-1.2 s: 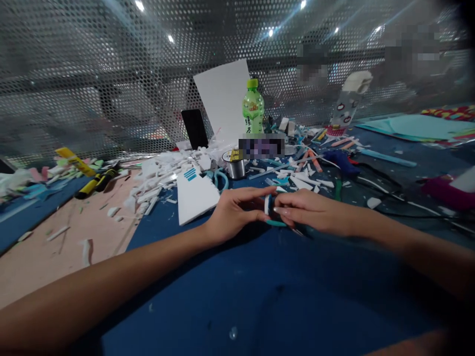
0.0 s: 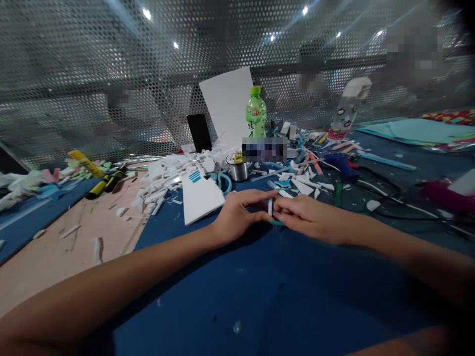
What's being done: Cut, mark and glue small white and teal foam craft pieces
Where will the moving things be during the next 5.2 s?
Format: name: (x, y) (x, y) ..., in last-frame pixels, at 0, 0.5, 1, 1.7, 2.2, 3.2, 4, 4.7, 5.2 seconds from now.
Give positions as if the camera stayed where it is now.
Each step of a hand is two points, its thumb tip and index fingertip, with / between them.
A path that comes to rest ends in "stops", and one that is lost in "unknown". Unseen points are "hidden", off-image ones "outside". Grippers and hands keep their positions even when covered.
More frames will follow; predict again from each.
small blue and white foam piece: (271, 207) (270, 203) (264, 192) (268, 198) (270, 203) (271, 206) (256, 190) (253, 188) (254, 194)
left hand: (275, 220)/(279, 194) (274, 216)/(276, 192) (269, 205)/(269, 182) (270, 205)/(275, 186) (272, 211)/(279, 193) (273, 214)/(279, 196) (256, 182)/(270, 187) (252, 179)/(265, 185) (253, 179)/(268, 199)
right hand: (279, 220)/(287, 226) (279, 218)/(284, 221) (288, 181)/(303, 198) (280, 211)/(286, 218) (279, 214)/(289, 223) (285, 219)/(291, 224) (282, 192)/(293, 210) (290, 193)/(284, 182) (285, 208)/(277, 193)

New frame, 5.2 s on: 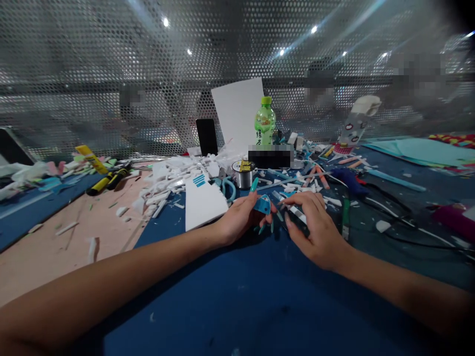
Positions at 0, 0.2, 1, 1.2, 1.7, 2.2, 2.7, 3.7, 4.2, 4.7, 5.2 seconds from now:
small blue and white foam piece: (263, 206) (264, 208) (266, 212) (265, 211) (264, 230) (266, 229) stops
white marker with blue end: (296, 213) (296, 213) (296, 213) (296, 213) (296, 213) (296, 213) (297, 206) (322, 234) (319, 237) (331, 239) (347, 203)
translucent marker cap: (278, 196) (278, 196) (278, 196) (278, 196) (278, 196) (278, 196) (284, 194) (288, 214) hidden hidden hidden
left hand: (261, 189)/(275, 211) (261, 190)/(276, 216) (264, 194)/(277, 221) (264, 194)/(269, 215) (269, 215)/(265, 205) (271, 218)/(262, 206) (264, 211)/(263, 207) (261, 202)/(265, 190) (279, 234)/(284, 233) (281, 238)/(278, 237) (249, 199)/(252, 209)
right hand: (292, 222)/(285, 206) (291, 220)/(281, 200) (288, 223)/(273, 204) (290, 217)/(278, 201) (291, 209)/(285, 190) (295, 207)/(288, 189) (295, 209)/(287, 196) (296, 231)/(301, 223) (313, 226)/(302, 251) (322, 243)/(313, 268) (341, 207)/(328, 233)

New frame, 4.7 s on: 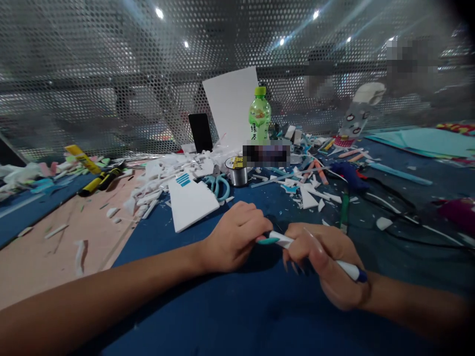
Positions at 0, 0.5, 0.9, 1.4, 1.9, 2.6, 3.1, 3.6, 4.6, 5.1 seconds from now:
white marker with blue end: (315, 255) (335, 218) (309, 215) (291, 211) stops
left hand: (269, 243)/(269, 240) (237, 199)/(241, 210) (263, 242)/(251, 215) stops
right hand: (312, 250)/(303, 276) (336, 208)/(322, 236) (287, 207)/(298, 217) (270, 204)/(290, 217) (270, 205)/(290, 219) (270, 207)/(289, 219) (269, 208)/(289, 221) (269, 209)/(289, 222) stops

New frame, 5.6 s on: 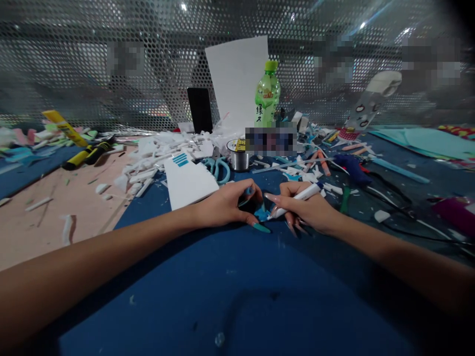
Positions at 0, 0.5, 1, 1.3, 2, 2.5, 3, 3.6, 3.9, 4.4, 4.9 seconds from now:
translucent marker cap: (246, 196) (247, 196) (247, 196) (247, 196) (247, 196) (247, 196) (247, 195) (244, 196) (244, 196) (244, 195) (238, 191)
left hand: (261, 224)/(258, 201) (261, 224)/(255, 203) (261, 224)/(257, 202) (261, 224)/(255, 203) (261, 224)/(255, 203) (262, 224)/(253, 203) (261, 224)/(254, 203) (259, 223)/(255, 203) (259, 223)/(254, 204) (260, 223)/(251, 203) (254, 214)/(242, 197)
right hand: (272, 199)/(291, 209) (275, 193)/(295, 205) (274, 195)/(294, 206) (274, 195)/(294, 206) (275, 193)/(295, 205) (276, 192)/(295, 204) (277, 192)/(297, 204) (275, 194)/(295, 207) (276, 195)/(296, 207) (276, 192)/(293, 205) (278, 188)/(293, 202)

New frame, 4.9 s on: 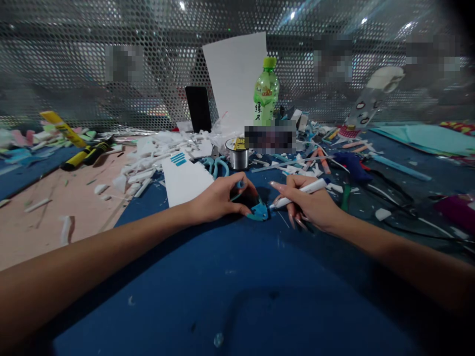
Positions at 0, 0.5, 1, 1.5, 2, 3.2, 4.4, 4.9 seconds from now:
translucent marker cap: (237, 190) (237, 191) (237, 190) (237, 190) (234, 209) (228, 199) stops
left hand: (253, 213)/(241, 196) (252, 212)/(242, 197) (251, 212)/(248, 198) (252, 212)/(246, 197) (245, 221)/(235, 214) (247, 222)/(231, 204) stops

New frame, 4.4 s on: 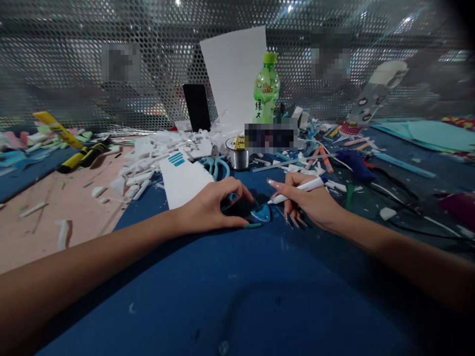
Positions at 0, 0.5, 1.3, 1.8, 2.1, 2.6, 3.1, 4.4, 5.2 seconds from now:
small blue and white foam piece: (262, 213) (262, 213) (262, 213) (262, 213) (262, 213) (262, 213) (262, 213) (261, 216) (262, 225)
translucent marker cap: (230, 200) (231, 200) (230, 202) (230, 202) (230, 203) (230, 202) (230, 202) (225, 215) (227, 212)
left hand: (249, 223)/(233, 206) (249, 224)/(233, 205) (249, 225)/(234, 207) (249, 225)/(234, 207) (249, 225)/(234, 207) (249, 225)/(234, 207) (248, 225)/(233, 207) (242, 229)/(229, 222) (238, 227)/(232, 219)
right hand: (276, 186)/(291, 198) (275, 187)/(291, 199) (274, 191)/(292, 203) (273, 194)/(292, 205) (275, 195)/(293, 205) (274, 196)/(292, 207) (273, 195)/(291, 204) (272, 197)/(291, 205) (273, 198)/(291, 208)

